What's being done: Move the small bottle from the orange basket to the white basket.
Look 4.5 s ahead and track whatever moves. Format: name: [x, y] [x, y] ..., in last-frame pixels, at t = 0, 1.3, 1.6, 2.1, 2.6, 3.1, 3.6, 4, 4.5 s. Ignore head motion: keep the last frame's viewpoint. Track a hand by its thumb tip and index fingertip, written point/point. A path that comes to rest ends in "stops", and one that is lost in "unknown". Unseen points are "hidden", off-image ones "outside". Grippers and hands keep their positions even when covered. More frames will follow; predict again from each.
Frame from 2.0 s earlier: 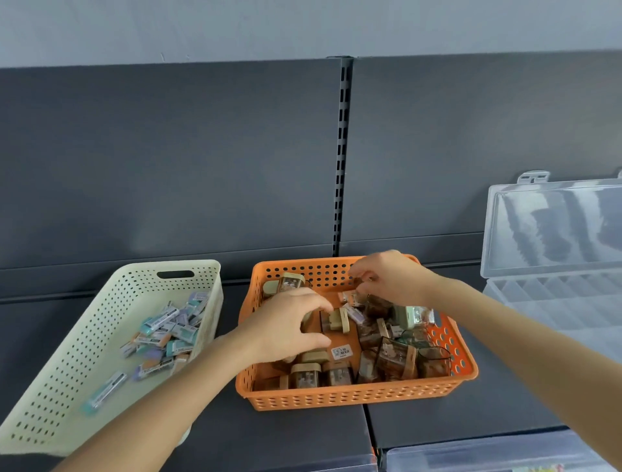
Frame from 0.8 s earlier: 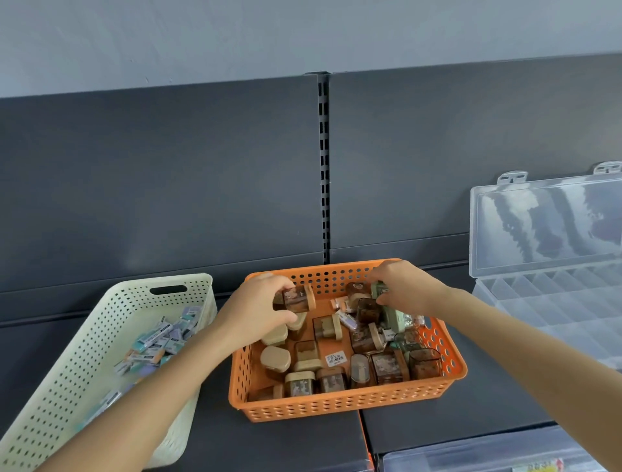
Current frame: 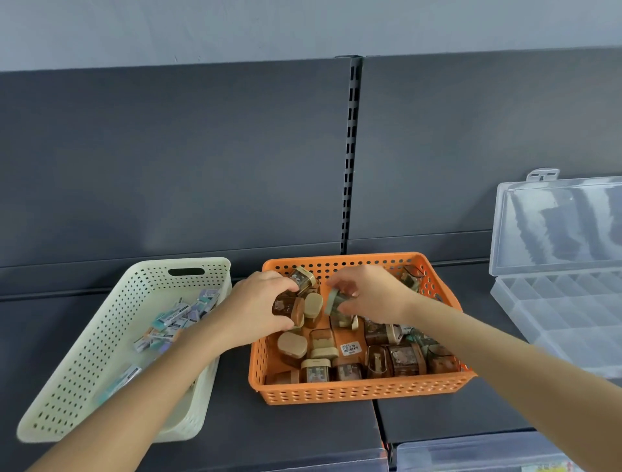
brown translucent bottle with tan cap: hidden hidden hidden [379, 322] [369, 308] [333, 331] hidden hidden hidden
left hand: [300, 316]/[304, 279] [323, 363]/[333, 331] [331, 349]/[327, 336] [375, 325]/[386, 293] [368, 319]/[374, 288] [333, 342]/[349, 311] [327, 349]/[340, 287] [355, 314]/[363, 288] [352, 313]/[351, 318]
right hand: [340, 305]/[326, 283] [353, 341]/[339, 334] [358, 319]/[346, 313] [400, 290]/[376, 277] [391, 299]/[382, 289] [385, 306]/[378, 291] [352, 343]/[338, 319] [400, 297]/[386, 291] [389, 300]/[376, 291]

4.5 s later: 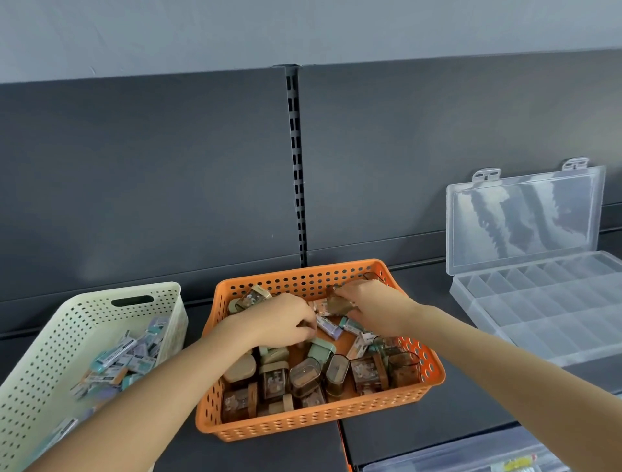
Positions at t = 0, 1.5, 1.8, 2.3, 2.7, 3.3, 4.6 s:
small purple labeled tube: [328, 327] [328, 327] [328, 327] [328, 327] [328, 327] [331, 321] [197, 302]
left hand: [313, 329]/[312, 333] [266, 326]/[278, 295] [285, 320]/[295, 290] [329, 322]/[336, 300] [326, 339]/[327, 310] [321, 323]/[333, 315] [212, 300]/[214, 292]
right hand: [350, 310]/[338, 302] [272, 359]/[274, 337] [341, 308]/[341, 306] [369, 285]/[357, 296] [367, 280]/[353, 276] [366, 280]/[355, 273] [328, 305]/[317, 310]

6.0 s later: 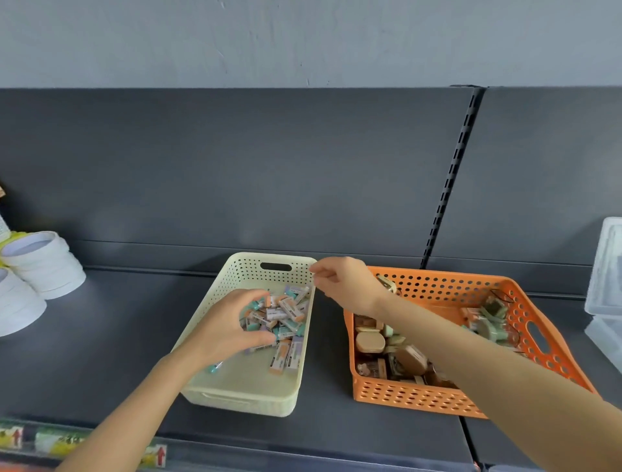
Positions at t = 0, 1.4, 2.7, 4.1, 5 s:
small white labeled tube: hidden [452, 347] [453, 353] [464, 311] [291, 277]
small teal labeled tube: hidden hidden [501, 317] [510, 306] [335, 287]
left hand: [275, 336]/[271, 289] [407, 335]/[411, 284] [464, 357]/[453, 337] [467, 294]/[473, 296] [285, 275]/[296, 273]
right hand: [319, 273]/[311, 264] [467, 335]/[456, 329] [516, 304]/[503, 303] [523, 294]/[513, 291] [350, 278]/[340, 276]

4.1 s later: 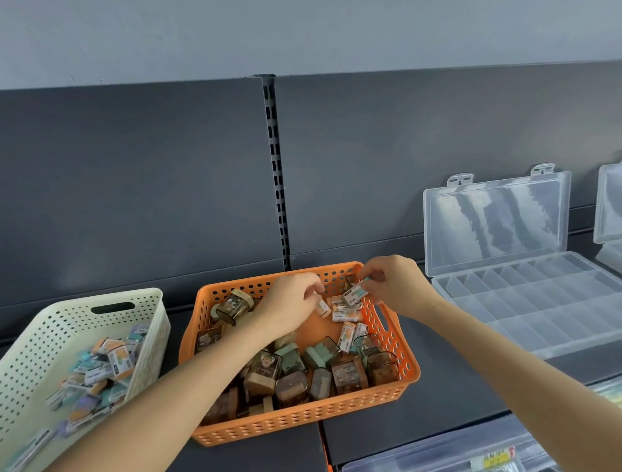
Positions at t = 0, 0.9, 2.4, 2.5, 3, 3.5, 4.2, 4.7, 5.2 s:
small white labeled tube: [322, 307] [114, 323] hidden hidden hidden hidden hidden hidden hidden
small teal labeled tube: [356, 293] [164, 324] hidden hidden hidden hidden hidden hidden hidden
small orange labeled tube: [346, 337] [346, 337] [346, 337] [346, 337] [341, 338] [301, 309] [256, 302] [253, 309] [244, 314]
green translucent bottle: hidden [349, 292] [349, 292] [349, 292] [352, 291] [351, 301] [287, 307] [275, 312] [275, 312]
bunch of orange labeled tubes: [345, 310] [345, 310] [345, 310] [345, 310] [345, 310] [345, 310] [340, 315] [336, 318] [323, 318]
left hand: [317, 291]/[323, 291] [94, 327]/[111, 319] [341, 334]/[346, 317] [347, 334]/[351, 317] [343, 346]/[343, 320] [298, 300]/[305, 291] [256, 297]/[263, 284] [253, 303]/[260, 291] [247, 307]/[253, 294]
right hand: [365, 279]/[357, 277] [183, 308]/[170, 308] [356, 276]/[337, 279] [361, 273]/[342, 275] [365, 277]/[350, 269] [361, 294]/[347, 289] [286, 310]/[299, 301] [345, 315]/[336, 308] [329, 324]/[330, 316]

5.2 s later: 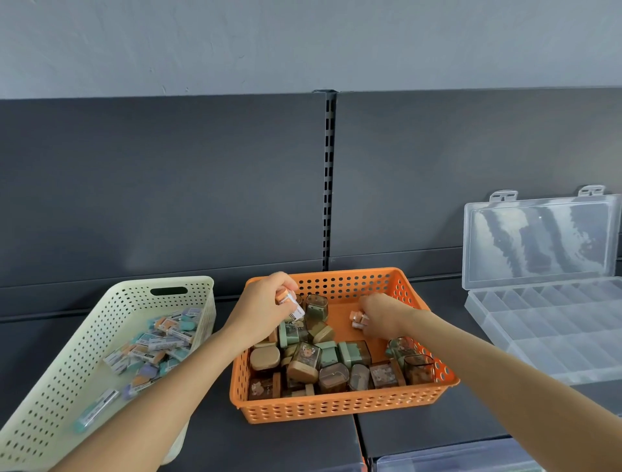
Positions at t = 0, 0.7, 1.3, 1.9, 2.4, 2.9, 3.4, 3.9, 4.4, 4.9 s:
small orange labeled tube: [292, 305] [241, 295] [119, 335] hidden hidden hidden hidden hidden hidden hidden
bunch of orange labeled tubes: [359, 319] [305, 289] [175, 301] hidden hidden hidden hidden hidden hidden hidden
dark brown translucent bottle: [419, 370] [419, 370] [419, 370] [419, 370] [419, 370] [415, 372] [392, 336] [350, 317] hidden hidden
left hand: [293, 300]/[299, 288] [241, 290]/[250, 280] [120, 333]/[125, 312] [188, 334]/[182, 284] [303, 335]/[308, 286] [347, 341]/[351, 304] [340, 339]/[343, 301] [333, 340]/[338, 302] [392, 376]/[386, 340] [349, 307]/[352, 282]
right hand: [364, 325]/[365, 318] [300, 300]/[302, 298] [172, 311]/[171, 297] [216, 319]/[213, 269] [374, 324]/[356, 304] [419, 371]/[382, 349] [399, 351]/[370, 321] [357, 332]/[352, 290] [396, 299]/[381, 291] [396, 304]/[381, 285]

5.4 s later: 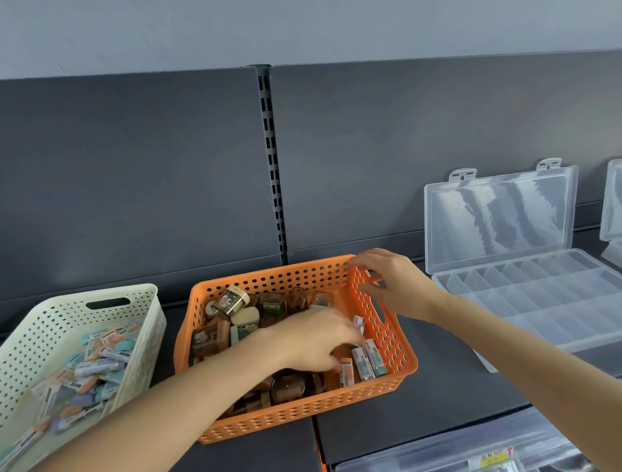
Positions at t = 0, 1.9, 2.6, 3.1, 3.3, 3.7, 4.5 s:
bunch of teal and orange labeled tubes: [356, 367] [261, 312] [232, 311] [107, 327] [68, 347] [73, 358] hidden
bunch of teal labeled tubes: [375, 357] [363, 369] [320, 310] [197, 297] [143, 310] [119, 336] hidden
left hand: [345, 362]/[369, 336] [273, 321]/[269, 309] [245, 319]/[243, 301] [121, 336]/[113, 317] [80, 355]/[74, 343] [79, 367]/[77, 340] [242, 360]/[254, 318]
right hand: [360, 282]/[347, 261] [382, 368]/[354, 346] [314, 315]/[320, 311] [194, 297]/[184, 289] [138, 316]/[129, 307] [138, 319]/[122, 294] [297, 370]/[281, 360]

